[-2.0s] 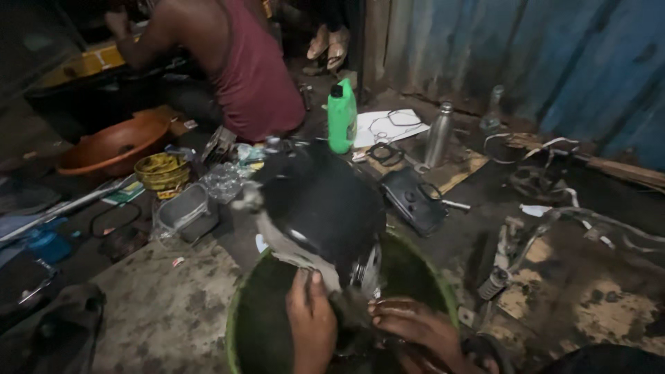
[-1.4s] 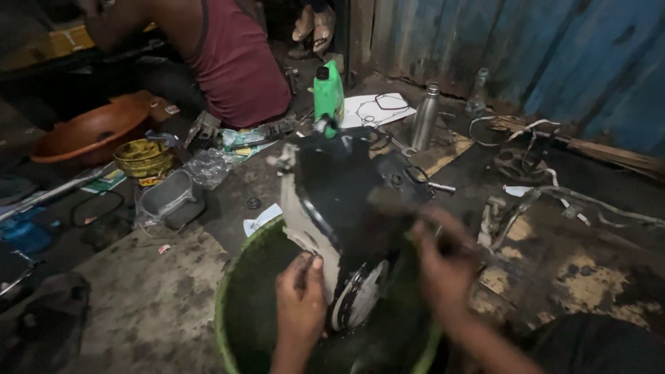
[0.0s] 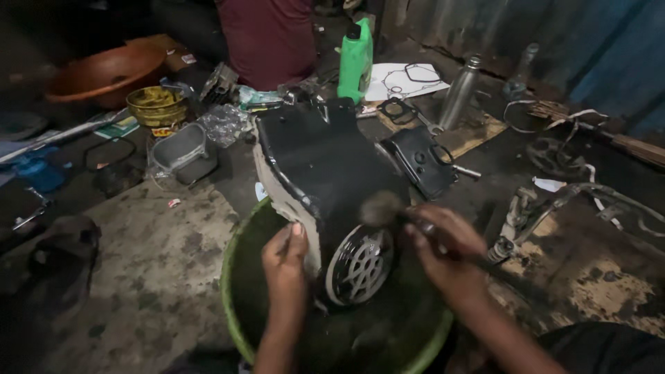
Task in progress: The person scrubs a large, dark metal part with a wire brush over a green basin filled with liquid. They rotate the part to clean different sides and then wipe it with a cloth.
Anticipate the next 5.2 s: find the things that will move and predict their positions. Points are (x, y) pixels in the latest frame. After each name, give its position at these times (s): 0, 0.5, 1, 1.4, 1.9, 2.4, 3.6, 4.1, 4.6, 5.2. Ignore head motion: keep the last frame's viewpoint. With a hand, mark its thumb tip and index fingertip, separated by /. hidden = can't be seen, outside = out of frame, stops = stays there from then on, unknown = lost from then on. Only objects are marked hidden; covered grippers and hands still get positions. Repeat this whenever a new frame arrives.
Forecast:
black engine fan cover with round grille: (330, 195) (283, 191) (273, 204) (277, 215) (269, 219) (245, 218) (248, 221) (247, 222) (246, 221) (255, 212)
long-handled cleaning brush: (416, 223) (449, 253) (475, 227) (383, 295) (444, 263) (383, 257) (414, 220) (407, 207) (396, 216) (436, 234)
left hand: (298, 227)/(308, 230) (271, 222)/(263, 222) (214, 228)/(235, 212) (217, 242)/(239, 228) (216, 253)/(230, 236) (193, 248)/(208, 228) (198, 253)/(209, 235) (199, 253)/(208, 236) (192, 251)/(205, 231) (204, 248)/(218, 230)
right hand: (415, 235)/(417, 215) (434, 250)/(426, 226) (456, 218)/(464, 212) (378, 295)/(377, 269) (423, 252)/(418, 237) (375, 255)/(387, 254) (400, 230)/(406, 226) (399, 228)/(404, 206) (392, 232)/(397, 213) (390, 231)/(404, 214)

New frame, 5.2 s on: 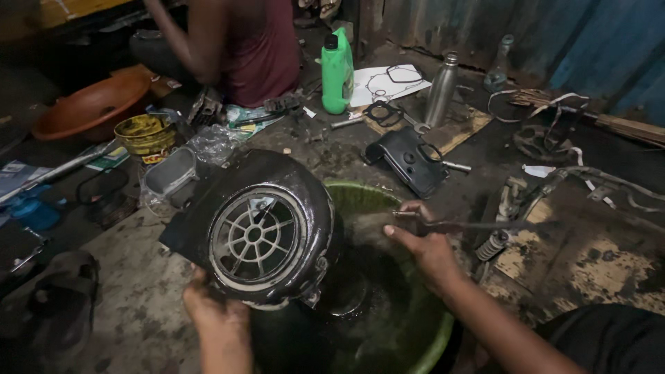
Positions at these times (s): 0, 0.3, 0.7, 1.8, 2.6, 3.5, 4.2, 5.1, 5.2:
black engine fan cover with round grille: (249, 223) (267, 234) (257, 229) (239, 254) (246, 247) (249, 248) (240, 246) (240, 240) (248, 237)
long-handled cleaning brush: (431, 225) (381, 299) (356, 315) (426, 255) (418, 273) (431, 226) (406, 249) (413, 259) (420, 259)
left hand: (201, 265)/(214, 245) (216, 266)/(231, 245) (207, 266)/(228, 238) (245, 252)/(263, 249) (296, 244)/(289, 238) (306, 248)/(304, 241) (300, 248)/(296, 238) (301, 246)/(301, 236) (307, 249)/(301, 245)
right hand: (385, 228)/(397, 209) (353, 286)/(347, 264) (350, 316)/(335, 294) (383, 239)/(386, 219) (389, 242)/(383, 225) (405, 221)/(414, 214) (400, 254)/(389, 226) (390, 255)/(386, 239) (389, 256)/(384, 232)

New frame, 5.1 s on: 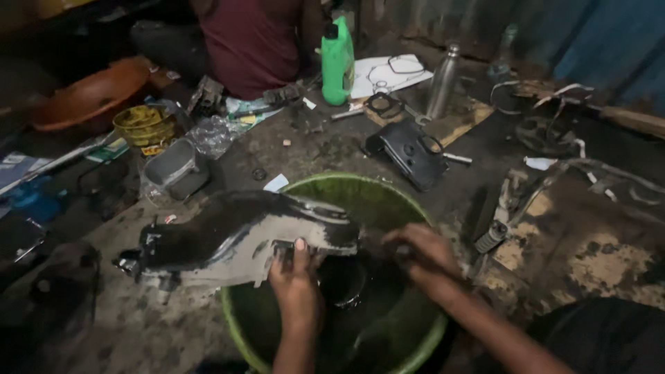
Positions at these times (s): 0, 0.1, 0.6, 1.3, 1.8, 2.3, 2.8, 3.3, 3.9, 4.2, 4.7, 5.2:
black engine fan cover with round grille: (239, 237) (247, 233) (253, 236) (246, 233) (249, 235) (266, 225) (259, 211) (265, 214) (267, 206) (269, 201) (293, 212) (292, 215)
long-handled cleaning brush: (410, 255) (418, 254) (416, 245) (410, 264) (410, 261) (407, 244) (427, 251) (416, 244) (390, 259) (396, 260) (390, 242) (388, 255)
left hand: (300, 242)/(299, 232) (306, 245)/(300, 241) (310, 243)/(314, 237) (314, 248)/(319, 248) (316, 247)/(317, 247) (329, 254)/(330, 255) (347, 272)/(346, 250) (340, 251)/(332, 247) (336, 245)/(335, 238) (342, 247)/(338, 236) (347, 252)/(342, 240) (353, 260)/(334, 248)
right hand: (387, 250)/(383, 235) (386, 251)/(382, 227) (388, 251)/(381, 236) (389, 256)/(373, 234) (410, 261)/(390, 236) (401, 243)/(388, 223) (390, 243)/(392, 232) (388, 242)/(393, 224) (362, 239)/(363, 220) (368, 238)/(369, 218) (384, 238)/(384, 214) (378, 260)/(369, 243)

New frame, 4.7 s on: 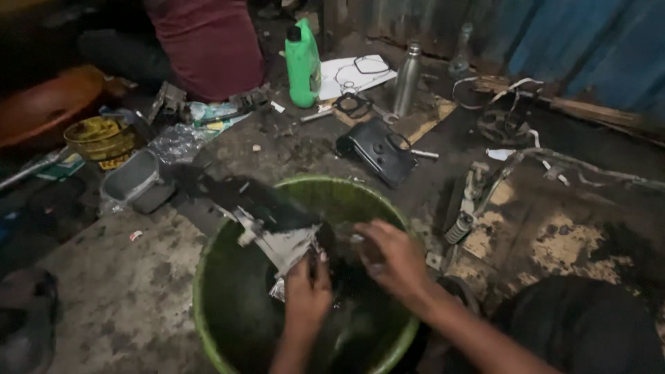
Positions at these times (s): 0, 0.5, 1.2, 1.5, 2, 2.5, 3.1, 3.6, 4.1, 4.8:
black engine fan cover with round grille: (265, 223) (264, 227) (256, 220) (271, 241) (254, 232) (250, 231) (276, 248) (279, 251) (294, 248) (274, 238)
long-handled cleaning brush: (364, 247) (362, 262) (324, 276) (350, 269) (328, 280) (340, 269) (438, 229) (398, 251) (391, 216) (351, 262)
left hand: (323, 260)/(317, 248) (330, 267)/(310, 256) (325, 273)/(322, 259) (322, 274)/(316, 265) (317, 266)/(310, 266) (319, 269)/(315, 264) (315, 255)/(319, 261) (318, 261)/(325, 258) (321, 255)/(332, 267) (294, 252)/(300, 250)
right hand: (358, 244)/(356, 220) (353, 267)/(342, 251) (345, 258)/(332, 239) (358, 266)/(341, 240) (335, 273)/(318, 259) (343, 266)/(334, 237) (389, 222)/(391, 207) (353, 241)/(350, 225) (376, 225)/(377, 231) (339, 273)/(348, 275)

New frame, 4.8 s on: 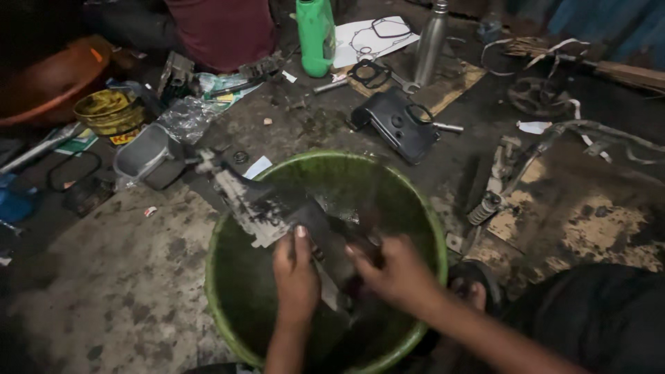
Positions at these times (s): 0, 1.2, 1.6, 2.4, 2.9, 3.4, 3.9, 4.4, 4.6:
black engine fan cover with round grille: (283, 218) (301, 226) (338, 231) (343, 218) (353, 217) (327, 208) (310, 212) (309, 213) (312, 218)
long-handled cleaning brush: (364, 244) (426, 181) (412, 188) (436, 155) (463, 149) (509, 147) (391, 195) (378, 204) (387, 208)
left hand: (304, 232)/(310, 230) (294, 247)/(292, 239) (312, 261)/(316, 248) (260, 242)/(273, 246) (269, 255)/(275, 252) (309, 256)/(288, 261) (328, 247)/(306, 259) (334, 252)/(312, 259) (333, 251)/(310, 258)
right hand: (351, 255)/(361, 257) (414, 182)/(412, 188) (389, 201)/(379, 217) (426, 179)/(411, 193) (450, 167)/(428, 174) (487, 161)/(479, 159) (387, 198)/(390, 183) (386, 201)/(379, 184) (396, 202)/(383, 175)

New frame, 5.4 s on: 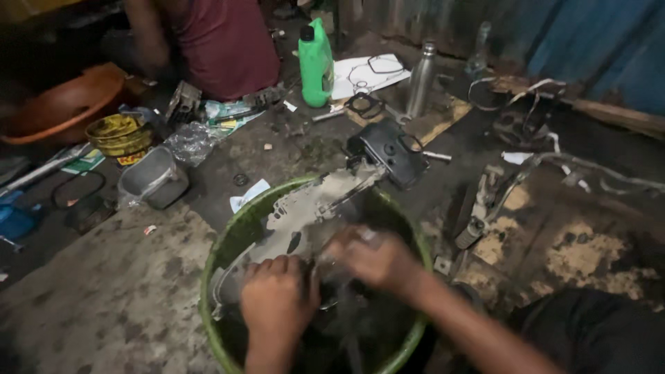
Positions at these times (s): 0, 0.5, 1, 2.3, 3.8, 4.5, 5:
black engine fan cover with round grille: (296, 223) (291, 233) (293, 231) (277, 236) (304, 180) (310, 179) (322, 196)
long-handled cleaning brush: (343, 280) (371, 234) (343, 277) (447, 199) (397, 263) (374, 244) (405, 207)
left hand: (322, 265)/(300, 268) (315, 270)/(294, 277) (315, 274)/(294, 279) (207, 297)/(229, 270) (287, 224)/(308, 249) (287, 221)/(305, 255) (302, 237)/(322, 265)
right hand: (357, 243)/(340, 235) (385, 211)/(380, 189) (350, 245)/(343, 234) (441, 216)/(452, 216) (368, 265)/(369, 250) (361, 251)/(365, 235) (390, 208)/(388, 202)

